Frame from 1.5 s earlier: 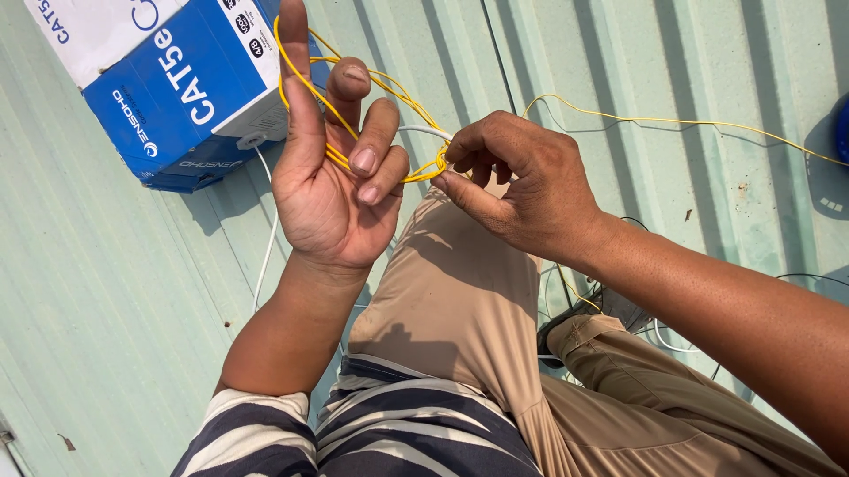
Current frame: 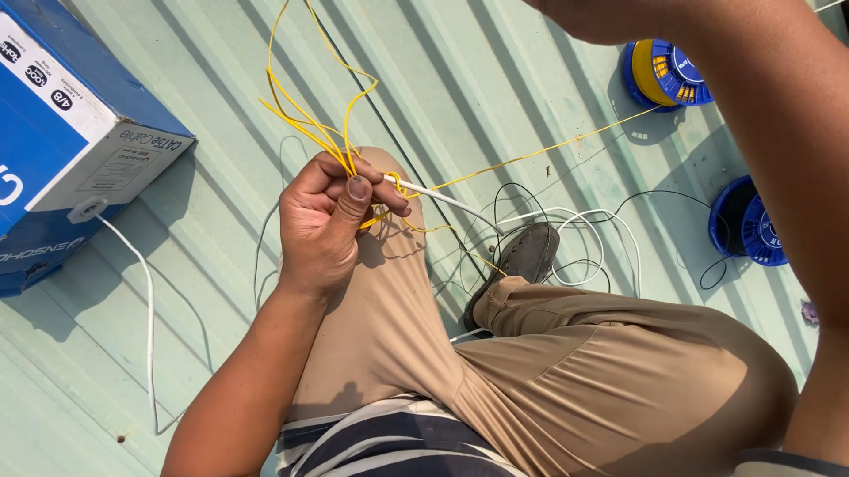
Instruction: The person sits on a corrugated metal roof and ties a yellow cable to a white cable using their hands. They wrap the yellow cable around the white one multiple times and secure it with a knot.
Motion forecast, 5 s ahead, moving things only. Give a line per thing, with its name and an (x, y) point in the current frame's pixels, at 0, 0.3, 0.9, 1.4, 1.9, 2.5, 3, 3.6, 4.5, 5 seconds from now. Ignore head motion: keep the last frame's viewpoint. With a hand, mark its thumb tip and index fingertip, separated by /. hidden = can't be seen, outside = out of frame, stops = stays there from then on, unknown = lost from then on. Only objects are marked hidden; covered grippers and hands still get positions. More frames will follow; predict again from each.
yellow cable: (342, 156) (328, 188) (250, 218) (98, 310) (261, 200) (323, 168) (251, 207) (228, 191) (248, 232) (261, 254)
white network cable: (444, 199) (455, 219) (326, 213) (242, 283) (367, 224) (387, 219) (338, 218) (359, 228) (324, 227) (317, 236)
left hand: (363, 177)/(373, 177) (378, 215)/(378, 205) (139, 236)/(151, 224) outside (232, 136)/(236, 133) (329, 149)/(341, 132) (233, 167)/(242, 161) (178, 103)/(180, 44) (198, 195)/(221, 177) (199, 233)/(225, 217)
right hand: (560, 87)/(496, 24) (576, 195)/(585, 198) unknown

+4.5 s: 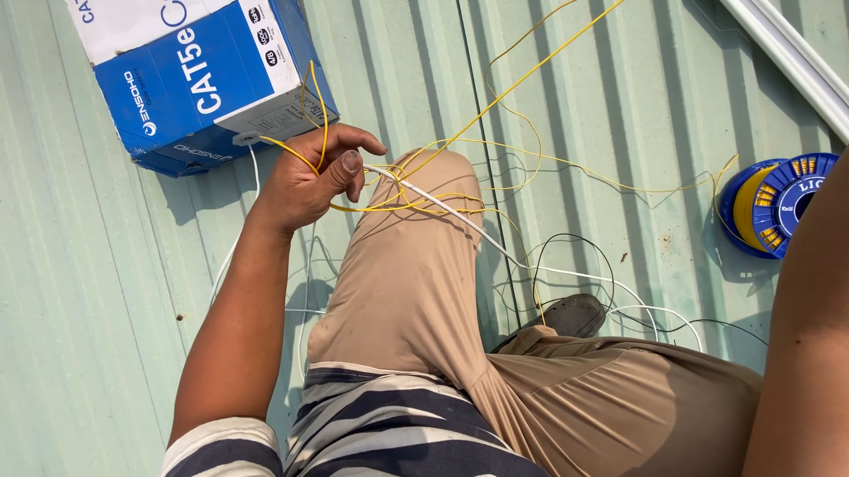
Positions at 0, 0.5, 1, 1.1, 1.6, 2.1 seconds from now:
yellow cable: (385, 192) (386, 214) (393, 198) (398, 197) (484, 80) (534, 79)
white network cable: (444, 209) (439, 213) (452, 203) (452, 199) (492, 127) (509, 98)
left hand: (363, 149)/(382, 141) (355, 178)/(375, 173) (342, 158)/(389, 171) (328, 147)/(379, 160) (452, 142)/(432, 38) (468, 99)/(471, 85)

